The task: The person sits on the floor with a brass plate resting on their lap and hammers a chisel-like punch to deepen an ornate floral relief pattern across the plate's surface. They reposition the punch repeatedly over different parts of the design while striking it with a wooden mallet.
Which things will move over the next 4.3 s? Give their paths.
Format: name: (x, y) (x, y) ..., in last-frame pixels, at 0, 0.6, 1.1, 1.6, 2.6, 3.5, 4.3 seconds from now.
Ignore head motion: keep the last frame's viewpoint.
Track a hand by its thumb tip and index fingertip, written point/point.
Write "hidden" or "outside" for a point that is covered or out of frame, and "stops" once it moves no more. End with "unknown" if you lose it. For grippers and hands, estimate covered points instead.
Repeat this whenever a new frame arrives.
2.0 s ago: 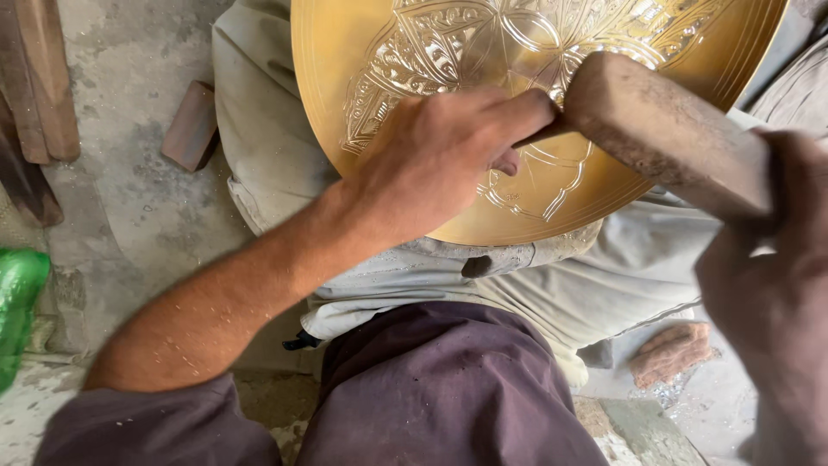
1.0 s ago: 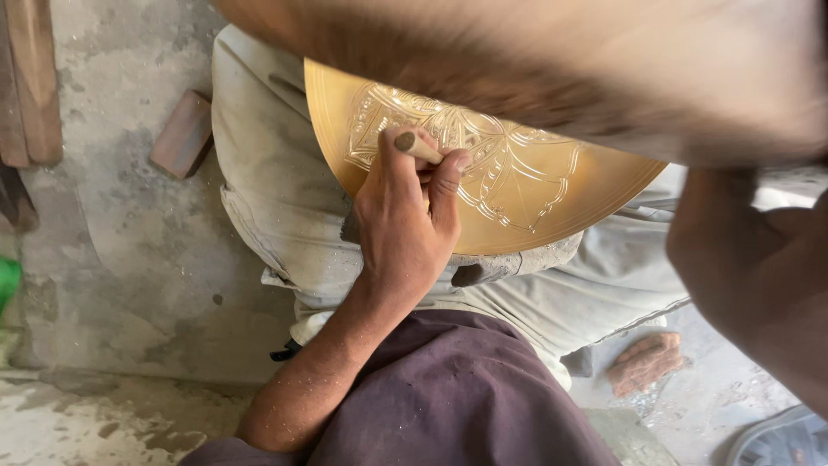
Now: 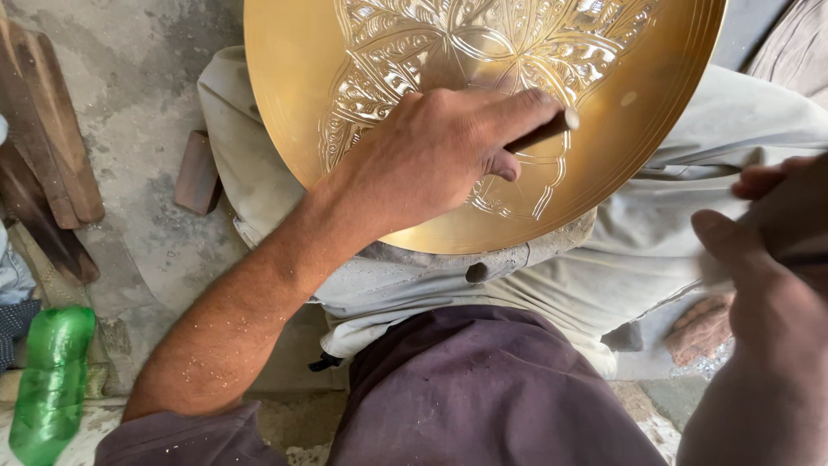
wooden bar mallet: (796, 214) (672, 213) (802, 198) (682, 117) (677, 270) (722, 139) (684, 158)
small wooden-handled engraving punch: (537, 133) (550, 167) (527, 139) (451, 157) (547, 201) (476, 159) (492, 156)
left hand: (523, 160)/(550, 113) (522, 158)/(558, 144) (510, 177)/(531, 123) (484, 170)/(457, 137) (516, 189)/(557, 191) (493, 180)/(476, 151) (510, 184)/(496, 153)
right hand: (708, 224)/(759, 180) (694, 229)/(701, 220) (713, 202)/(788, 150) (762, 146)/(763, 73) (632, 283)/(661, 273) (736, 179)/(748, 144) (743, 167)/(761, 126)

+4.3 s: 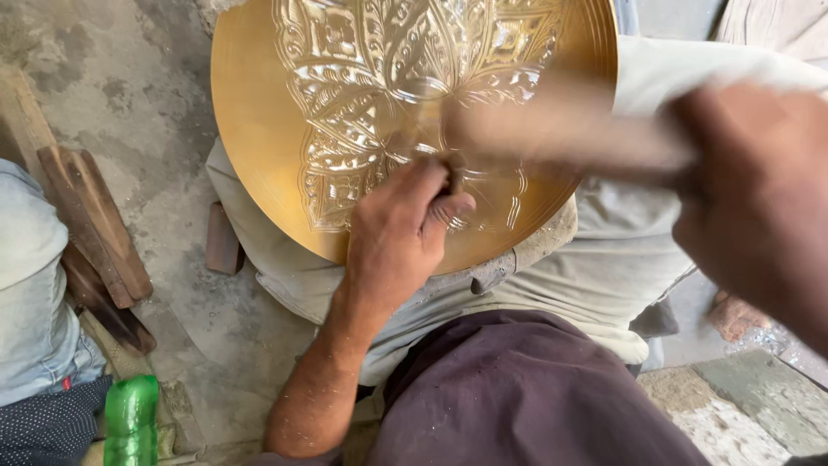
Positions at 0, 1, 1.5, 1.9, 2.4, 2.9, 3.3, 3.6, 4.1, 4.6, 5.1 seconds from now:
wooden bar mallet: (627, 142) (598, 79) (639, 218) (733, 226) (761, 204) outside outside outside outside outside (440, 27)
small wooden-handled engraving punch: (454, 177) (436, 176) (470, 183) (254, 338) (420, 175) (420, 112) (417, 105) (418, 108) (421, 113) (420, 109) (421, 117)
left hand: (475, 198)/(458, 173) (455, 195)/(435, 165) (473, 200)/(479, 169) (288, 325)/(258, 316) (448, 184)/(416, 163) (452, 116)/(425, 113) (451, 113)/(419, 105) (448, 114)/(416, 99) (449, 115)/(429, 114) (448, 112)/(423, 125) (450, 118)/(425, 109)
right hand: (682, 139)/(686, 100) (643, 118)/(643, 78) (657, 239)/(668, 205) (688, 251)/(718, 229) (699, 221)/(729, 198) (653, 34)/outside outside outside outside outside outside

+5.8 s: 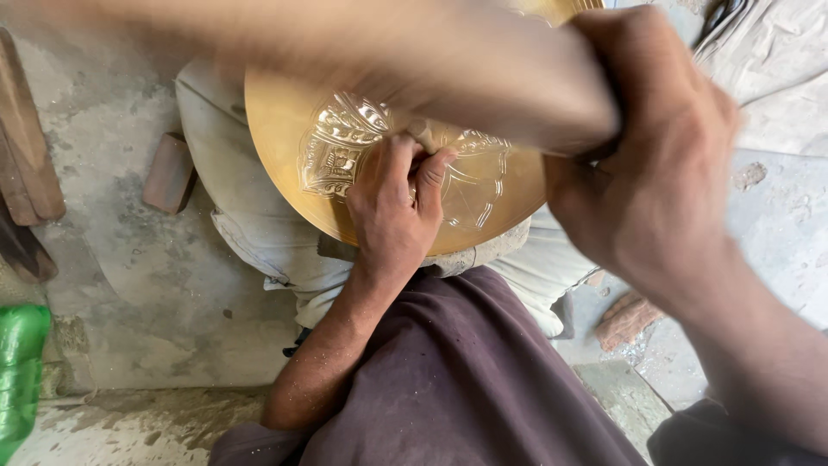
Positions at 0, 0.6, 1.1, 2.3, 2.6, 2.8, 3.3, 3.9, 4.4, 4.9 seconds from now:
wooden bar mallet: (505, 71) (592, 88) (584, 90) (530, 120) (615, 88) (536, 102) (555, 91) (538, 127) (620, 104) (614, 114)
small wooden-handled engraving punch: (427, 142) (434, 154) (435, 151) (443, 160) (443, 154) (445, 155) (446, 158) (451, 159) stops
left hand: (453, 152)/(430, 138) (457, 166)/(433, 140) (460, 165)/(437, 157) (465, 170)/(444, 147) (463, 172)/(445, 150) (466, 173)/(447, 153) (463, 174)/(448, 149) (463, 172)/(448, 149) (467, 169)/(455, 143) (469, 169)/(458, 135)
right hand: (599, 110)/(580, 63) (587, 124)/(614, 72) (589, 119)/(599, 78) (566, 123)/(602, 94) (565, 142)/(596, 90) (571, 123)/(593, 97) (576, 143)/(607, 95) (563, 143)/(606, 122) (569, 149)/(618, 102) (584, 160)/(640, 118)

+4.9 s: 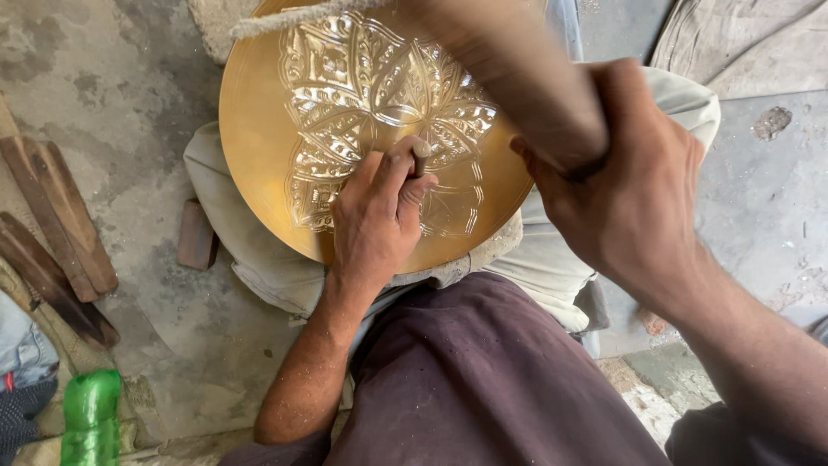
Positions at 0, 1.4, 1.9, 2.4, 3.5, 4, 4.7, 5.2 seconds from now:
wooden bar mallet: (543, 93) (636, 87) (561, 117) (570, 109) (651, 88) (585, 131) (626, 113) (568, 172)
small wooden-handled engraving punch: (419, 163) (404, 180) (403, 189) (409, 179) (410, 176) (410, 176) (414, 176) (412, 183)
left hand: (433, 174)/(418, 144) (423, 187)/(403, 168) (426, 187)/(410, 166) (423, 184)/(411, 160) (425, 186)/(412, 151) (425, 185)/(411, 148) stops
right hand: (529, 142)/(568, 91) (611, 122)/(587, 91) (611, 111)/(607, 71) (614, 121)/(594, 88) (629, 126)/(610, 92) (612, 153)/(607, 102) (599, 165)/(603, 117) (616, 174)/(617, 147)

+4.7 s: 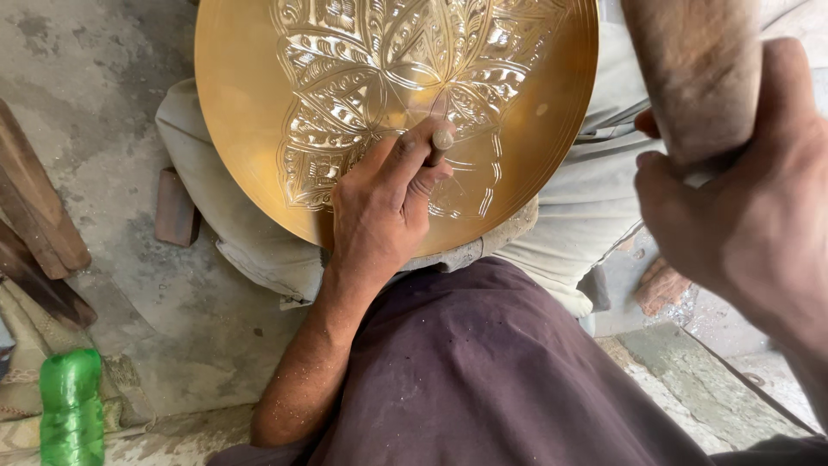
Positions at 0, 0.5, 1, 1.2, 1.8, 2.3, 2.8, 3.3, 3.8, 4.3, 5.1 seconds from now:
wooden bar mallet: (705, 84) (620, 152) (715, 107) (673, 85) (591, 82) (607, 53) (692, 0) (596, 75) (574, 95) (586, 105) (594, 140)
small wooden-handled engraving punch: (436, 151) (433, 160) (398, 169) (413, 171) (411, 168) (411, 160) (413, 163) (415, 164) (414, 175) stops
left hand: (447, 160)/(444, 120) (443, 160)/(440, 115) (429, 171)/(403, 158) (437, 175)/(414, 158) (436, 170)/(415, 166) (433, 166)/(415, 156) stops
right hand: (659, 145)/(676, 88) (676, 157)/(687, 125) (704, 168)/(737, 67) (715, 147)/(720, 72) (660, 66)/(604, 18) (662, 67)/(618, 3) (627, 72)/outside (634, 94)/(619, 30) (644, 65)/(614, 36) (656, 83)/(627, 4) (667, 143)/(647, 69)

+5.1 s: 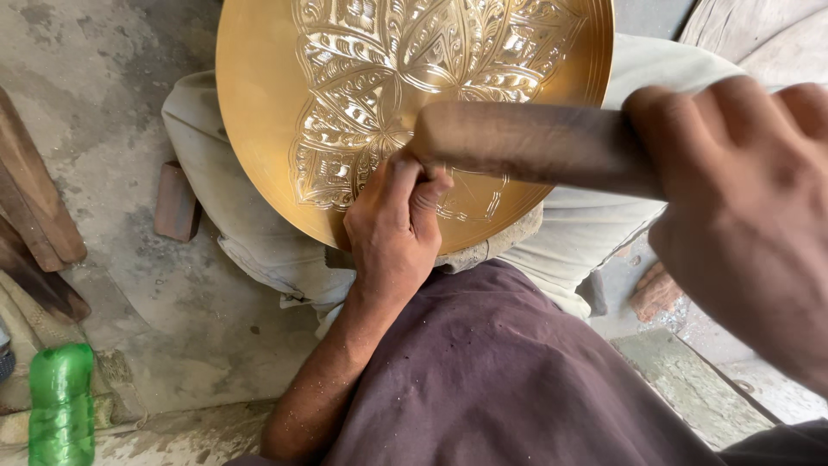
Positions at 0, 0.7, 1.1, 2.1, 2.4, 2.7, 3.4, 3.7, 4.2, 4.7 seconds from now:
wooden bar mallet: (608, 150) (748, 83) (741, 92) (695, 115) (636, 154) (665, 182) (687, 253) (687, 247) (676, 204) outside
small wooden-handled engraving punch: (427, 173) (463, 170) (464, 166) (462, 166) (460, 168) (385, 197) (294, 331) (321, 320) (442, 148) (448, 139)
left hand: (447, 172)/(434, 156) (466, 192)/(466, 153) (467, 192)/(466, 153) (469, 187)/(467, 152) (463, 187)/(468, 147) (418, 195)/(408, 173) (323, 337)/(296, 315) (368, 332)/(332, 307) (462, 176)/(438, 139) (465, 162)/(446, 121)
right hand: (678, 155)/(662, 84) (670, 151)/(680, 106) (643, 140)/(682, 81) (648, 151)/(670, 108) (662, 148)/(656, 116) (675, 196)/(691, 165) (644, 252)/(661, 242) (645, 246)/(658, 237) (624, 226)/(662, 200) (648, 112)/(727, 38)

